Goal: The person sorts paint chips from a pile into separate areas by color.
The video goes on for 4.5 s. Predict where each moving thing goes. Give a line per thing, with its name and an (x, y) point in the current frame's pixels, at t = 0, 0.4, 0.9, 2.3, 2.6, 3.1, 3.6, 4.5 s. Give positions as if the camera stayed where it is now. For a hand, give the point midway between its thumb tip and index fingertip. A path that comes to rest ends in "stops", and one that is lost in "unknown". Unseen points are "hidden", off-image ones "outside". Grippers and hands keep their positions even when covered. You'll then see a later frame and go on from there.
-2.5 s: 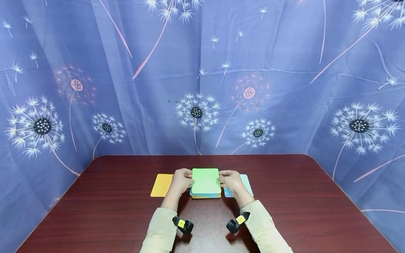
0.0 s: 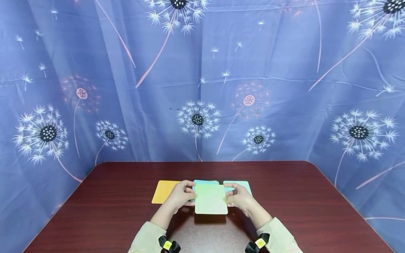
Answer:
green paint chip: (211, 200) (210, 206) (210, 216) (209, 222) stops
left hand: (199, 190) (198, 197) (198, 209) (198, 213) (198, 214) (198, 209) (198, 196) (196, 182)
right hand: (226, 192) (224, 198) (224, 205) (223, 212) (223, 212) (222, 206) (221, 196) (218, 180)

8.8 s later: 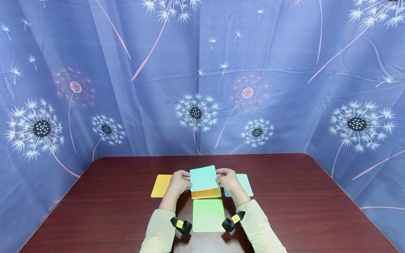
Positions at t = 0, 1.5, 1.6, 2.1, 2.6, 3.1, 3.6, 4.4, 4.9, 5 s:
light blue paint chip: (204, 179) (204, 174) (205, 174) (209, 176) (213, 177) (218, 177) (222, 177) (228, 176) (231, 176) (231, 176)
left hand: (194, 180) (194, 174) (194, 174) (198, 173) (202, 174) (206, 175) (211, 175) (217, 171) (220, 172) (220, 173)
right hand: (218, 174) (219, 172) (219, 172) (224, 173) (229, 174) (233, 174) (237, 175) (243, 175) stops

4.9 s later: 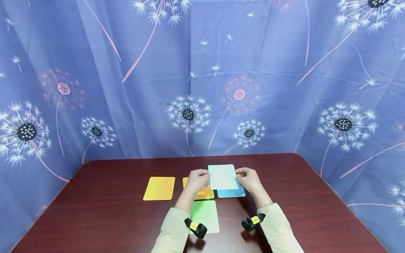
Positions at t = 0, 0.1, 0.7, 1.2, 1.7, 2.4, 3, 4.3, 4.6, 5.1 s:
light blue paint chip: (223, 177) (223, 177) (227, 177) (229, 181) (229, 184) stops
left hand: (212, 173) (212, 174) (216, 176) (219, 179) (221, 182) (221, 182) (220, 180) (200, 171) (196, 172) (192, 176)
right hand: (238, 175) (238, 175) (242, 176) (243, 177) (242, 180) (241, 181) (241, 180) (230, 175) (225, 175) (217, 177)

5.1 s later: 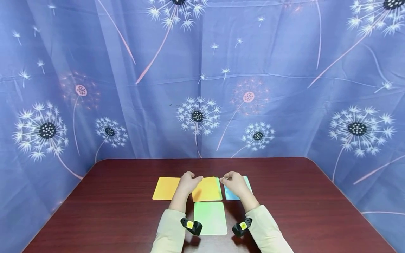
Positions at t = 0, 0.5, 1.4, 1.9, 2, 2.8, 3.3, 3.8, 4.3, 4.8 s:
yellow paint chip: (206, 189) (206, 189) (208, 188) (208, 187) (208, 186) (209, 186) (208, 185) (205, 182) (203, 181) (198, 180)
left hand: (200, 177) (200, 179) (198, 178) (196, 180) (196, 182) (196, 185) (197, 184) (196, 182) (194, 179) (188, 176)
right hand: (225, 178) (220, 179) (218, 181) (219, 181) (219, 181) (219, 182) (220, 182) (219, 180) (218, 179) (214, 178)

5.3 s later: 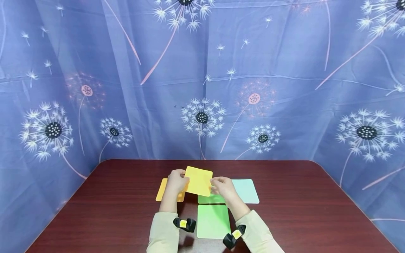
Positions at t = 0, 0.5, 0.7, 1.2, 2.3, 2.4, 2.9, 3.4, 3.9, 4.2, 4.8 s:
yellow paint chip: (198, 181) (192, 181) (189, 181) (184, 182) (171, 189) stops
green paint chip: (211, 197) (211, 197) (211, 197) (211, 197) (211, 197) (211, 197) (211, 197) (211, 197) (211, 197) (214, 191) (209, 188)
left hand: (189, 174) (183, 173) (180, 173) (176, 173) (165, 179) (165, 178) (182, 170) (195, 176) (202, 183) (204, 183) (200, 182)
right hand: (213, 180) (206, 180) (204, 180) (199, 180) (185, 185) (185, 184) (201, 176) (216, 176) (224, 181) stops

